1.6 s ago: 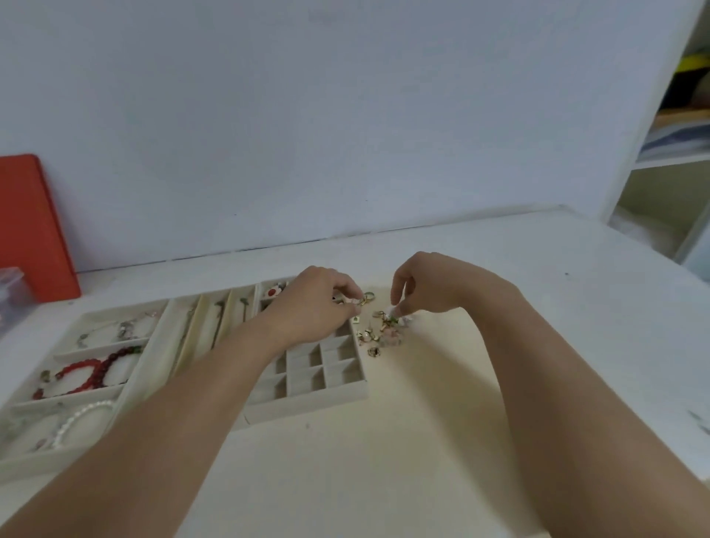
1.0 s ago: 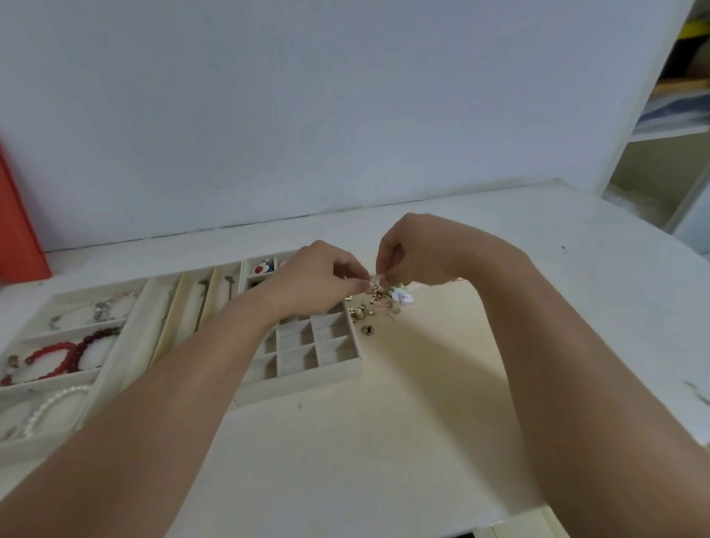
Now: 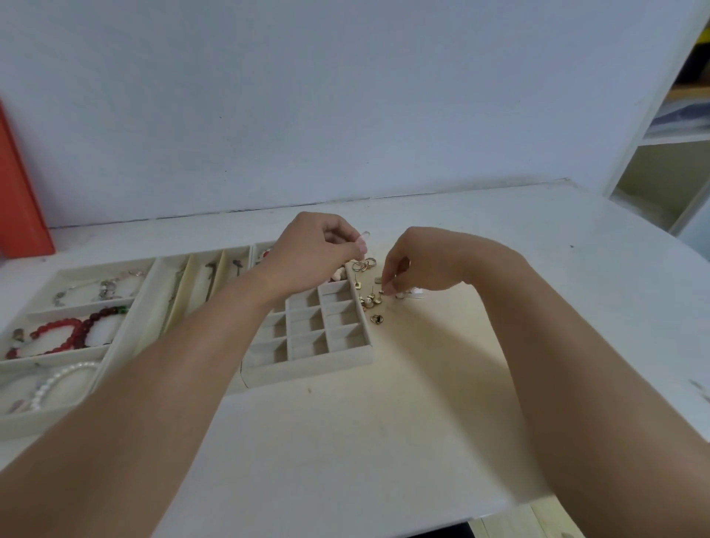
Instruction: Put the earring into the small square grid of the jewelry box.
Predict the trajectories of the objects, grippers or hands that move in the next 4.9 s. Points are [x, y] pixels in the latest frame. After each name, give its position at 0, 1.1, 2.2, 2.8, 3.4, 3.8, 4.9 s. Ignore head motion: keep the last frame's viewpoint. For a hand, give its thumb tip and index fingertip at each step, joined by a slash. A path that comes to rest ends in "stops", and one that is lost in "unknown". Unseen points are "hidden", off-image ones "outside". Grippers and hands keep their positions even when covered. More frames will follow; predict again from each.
small silver earring: [365, 237] [257, 227] [253, 243] [254, 244] [251, 245] [264, 259] [261, 290]
small silver earring: [388, 293] [289, 281] [263, 308] [262, 307] [259, 307] [254, 311] [254, 311]
left hand: [366, 244]/[363, 249] [271, 241]/[270, 245] [255, 245]/[253, 237] [254, 243]/[252, 236] [250, 248]/[250, 239] [264, 270]/[263, 248] [252, 240]/[247, 212]
right hand: [385, 289]/[383, 287] [300, 283]/[300, 276] [267, 304]/[277, 295] [273, 294]/[296, 311] [269, 288]/[281, 307] [274, 255]/[274, 238] [273, 287]/[267, 287]

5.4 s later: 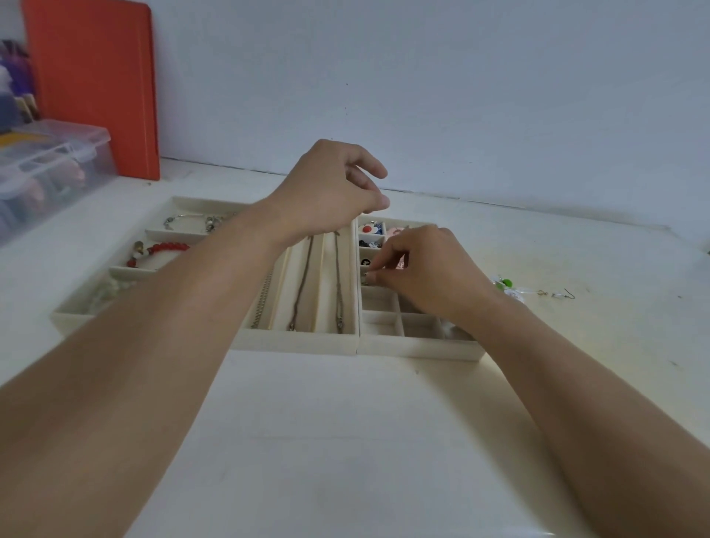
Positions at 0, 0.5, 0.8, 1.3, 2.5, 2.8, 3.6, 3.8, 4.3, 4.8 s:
thin dangling hook earring: hidden hidden hidden hidden [516, 306] [519, 274] [503, 224] [484, 217] [433, 234] [424, 250]
thin dangling hook earring: [559, 294] [559, 294] [559, 294] [559, 294] hidden hidden [532, 292] [538, 264] [473, 224] [447, 243]
left hand: [386, 198]/[386, 176] [389, 198]/[386, 180] [388, 200]/[386, 184] [388, 206]/[388, 192] [504, 260]/[507, 249] [507, 263]/[507, 253] [507, 234]/[497, 226] [481, 220]/[485, 203] [440, 231]/[441, 235] [436, 248]/[436, 248]
right hand: [371, 273]/[372, 269] [375, 272]/[376, 284] [376, 270]/[378, 290] [394, 249]/[392, 267] [517, 311]/[511, 302] [526, 270]/[520, 274] [528, 290]/[522, 288] [544, 261]/[529, 256] [464, 221]/[473, 217] [448, 240]/[455, 234]

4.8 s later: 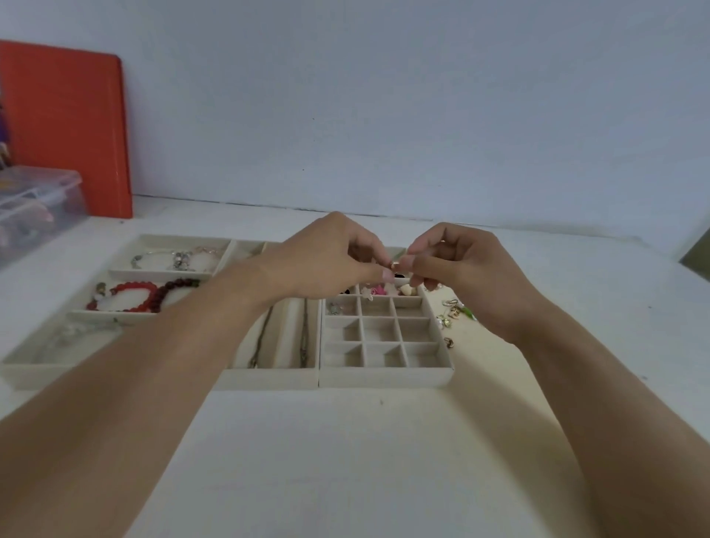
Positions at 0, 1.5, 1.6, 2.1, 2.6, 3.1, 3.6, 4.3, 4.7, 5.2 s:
thin dangling hook earring: [384, 277] [360, 291] [359, 274] stops
thin dangling hook earring: [401, 271] [372, 300] [372, 302] [370, 308] [382, 309] [377, 310] [376, 309] [368, 308] stops
left hand: [394, 275]/[395, 275] [369, 287]/[372, 289] [365, 270]/[370, 274] [366, 262]/[367, 265] stops
right hand: [406, 266]/[412, 260] [381, 300]/[372, 297] [379, 301]/[369, 299] [369, 303]/[371, 299] [389, 300]/[380, 307] [397, 296]/[378, 311] [392, 293]/[379, 310] [381, 301]/[374, 316] [374, 293]/[415, 319] [385, 280]/[388, 311]

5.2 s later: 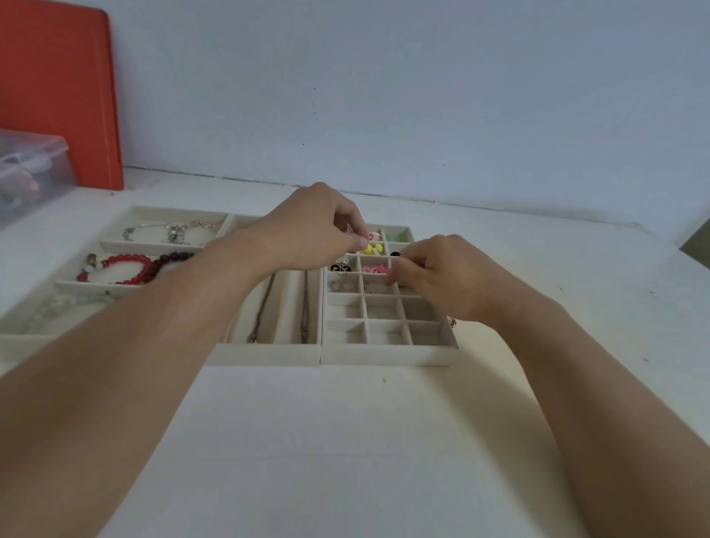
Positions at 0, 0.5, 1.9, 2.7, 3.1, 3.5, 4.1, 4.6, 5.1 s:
thin dangling hook earring: [363, 246] [357, 241] [372, 280] [376, 287] stops
left hand: [369, 242]/[369, 245] [356, 231]/[375, 236] [361, 268]/[377, 247] [354, 264]/[379, 248] [355, 261]/[379, 246] [356, 259]/[378, 243] [354, 224]/[365, 208] [467, 250]/[474, 234] [469, 276]/[473, 262]
right hand: [390, 257]/[392, 289] [385, 270]/[404, 299] [385, 282]/[381, 281] [382, 279]/[391, 302] [385, 277]/[375, 291] [385, 280]/[375, 296] [505, 167]/[492, 170] [491, 274]/[489, 269] [480, 295]/[477, 285]

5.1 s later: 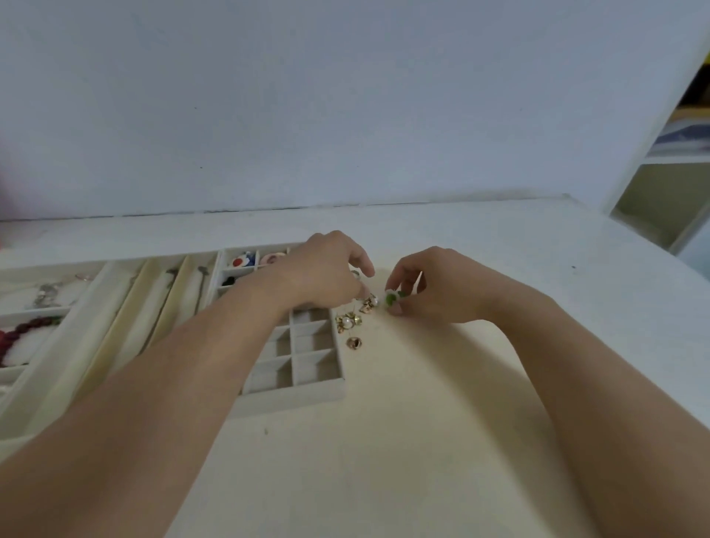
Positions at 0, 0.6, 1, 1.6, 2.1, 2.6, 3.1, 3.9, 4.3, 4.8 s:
green and white flower earring: [394, 297] [394, 260] [384, 249] [366, 254] [361, 258] [347, 262] [342, 246] [280, 234] [249, 228] [258, 231]
green and white flower earring: [392, 310] [392, 310] [392, 310] [392, 310] [391, 305] [385, 259] [377, 259] [355, 262] [307, 297] [299, 316]
left hand: [373, 287]/[378, 271] [377, 277]/[380, 261] [379, 249]/[380, 241] [366, 238]/[371, 238] [355, 244]/[362, 250] [359, 242]/[375, 248] [378, 253]/[368, 255] [319, 219]/[327, 224] [254, 223]/[271, 204] [262, 229]/[273, 219]
right hand: [389, 305]/[386, 295] [389, 265]/[392, 261] [391, 250]/[397, 239] [395, 256]/[395, 251] [388, 312]/[392, 305] [389, 250]/[379, 255] [379, 249]/[370, 252] [357, 254]/[352, 255] [311, 292]/[307, 285] [304, 314]/[295, 310]

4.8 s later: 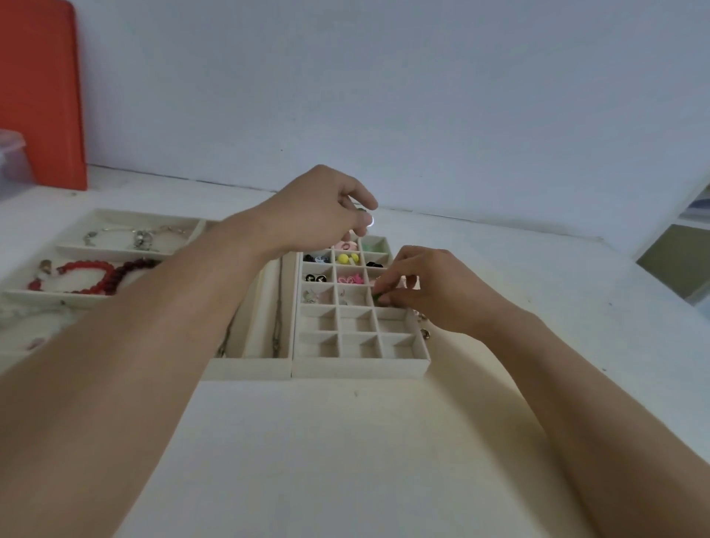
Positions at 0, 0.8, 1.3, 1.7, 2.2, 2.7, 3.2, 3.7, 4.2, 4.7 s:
green and white flower earring: [365, 217] [378, 239] [392, 262] [395, 272] [385, 295] [381, 298] [385, 298] stops
left hand: [370, 216]/[378, 209] [385, 245]/[369, 235] [404, 273]/[392, 255] [392, 280]/[392, 264] [376, 274]/[387, 257] [379, 274]/[384, 257] [379, 271]/[382, 259] [371, 261]/[379, 262] [383, 263]/[387, 263] [390, 270]/[390, 268]
right hand: [382, 299]/[375, 294] [378, 297]/[377, 292] [396, 266]/[393, 252] [401, 270]/[401, 266] [393, 291]/[392, 291] [382, 298]/[379, 300] [391, 285]/[391, 301] [435, 245]/[419, 262] [442, 299]/[427, 292] [444, 302]/[439, 302]

